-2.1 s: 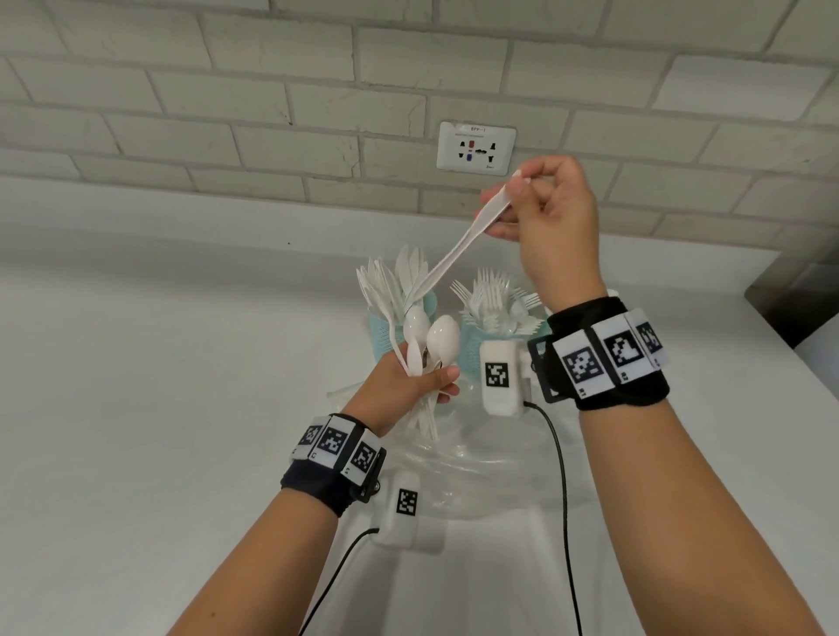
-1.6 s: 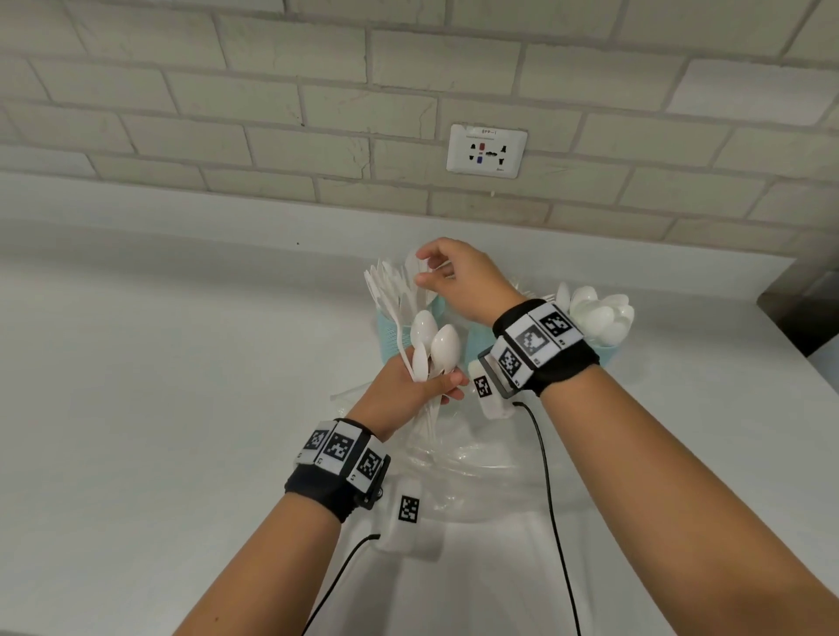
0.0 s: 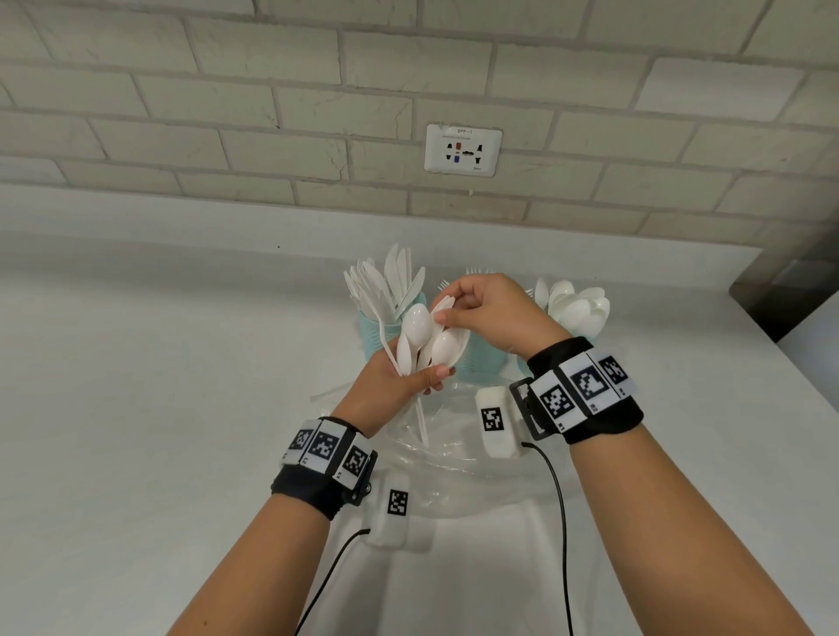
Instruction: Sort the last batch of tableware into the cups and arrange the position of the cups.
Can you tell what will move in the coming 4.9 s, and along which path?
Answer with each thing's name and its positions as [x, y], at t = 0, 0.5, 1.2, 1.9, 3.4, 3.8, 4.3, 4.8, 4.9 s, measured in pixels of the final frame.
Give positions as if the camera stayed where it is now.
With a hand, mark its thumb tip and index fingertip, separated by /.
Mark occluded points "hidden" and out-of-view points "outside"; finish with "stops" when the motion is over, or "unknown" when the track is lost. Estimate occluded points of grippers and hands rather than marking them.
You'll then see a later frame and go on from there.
white plastic knife: [434, 334] [422, 244] hidden hidden hidden hidden hidden hidden hidden
bunch of white plastic spoons: [421, 351] [410, 358] [400, 340] [442, 238] [591, 273] [581, 284] [579, 294] [585, 315] [581, 315]
left hand: [449, 368]/[442, 344] [434, 365]/[430, 363] [438, 351]/[422, 358] [485, 261]/[477, 258] [608, 261]/[606, 257] [578, 242]/[591, 232] [575, 285]/[582, 270] [589, 284]/[586, 286] [582, 277]/[568, 284]
right hand: [435, 316]/[432, 308] [440, 200]/[431, 192] [436, 269]/[442, 241] [548, 340]/[613, 273] [546, 337]/[571, 284] [549, 339]/[574, 285] [549, 337]/[572, 284] [549, 339]/[579, 294] [548, 339]/[581, 300]

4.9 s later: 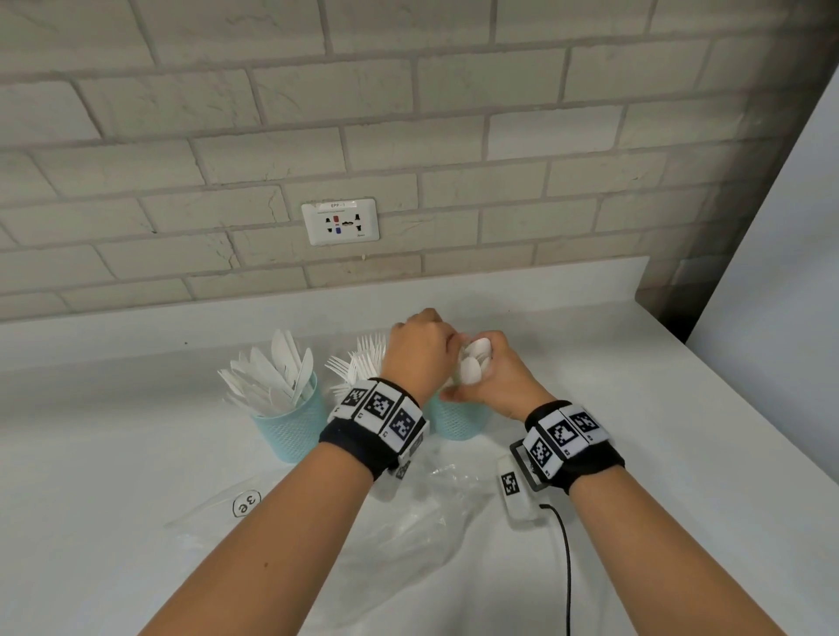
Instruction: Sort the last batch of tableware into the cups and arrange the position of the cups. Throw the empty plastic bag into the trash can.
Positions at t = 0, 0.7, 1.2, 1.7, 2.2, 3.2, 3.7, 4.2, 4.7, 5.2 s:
clear plastic bag: [393, 538] [393, 538] [393, 538] [393, 538] [393, 538] [339, 504] [293, 448] [404, 415] outside outside
left hand: [459, 328]/[453, 334] [426, 333]/[429, 319] [307, 423]/[268, 336] [310, 357]/[301, 348] [307, 353]/[285, 322] [281, 504]/[283, 485] [285, 440]/[293, 427] [368, 447]/[362, 418] outside outside
right hand: [441, 396]/[470, 347] [455, 388]/[491, 318] [439, 396]/[490, 314] [438, 397]/[478, 320] [435, 403]/[489, 309] [380, 496]/[362, 454] [288, 476]/[282, 420] [408, 495]/[443, 425] outside outside

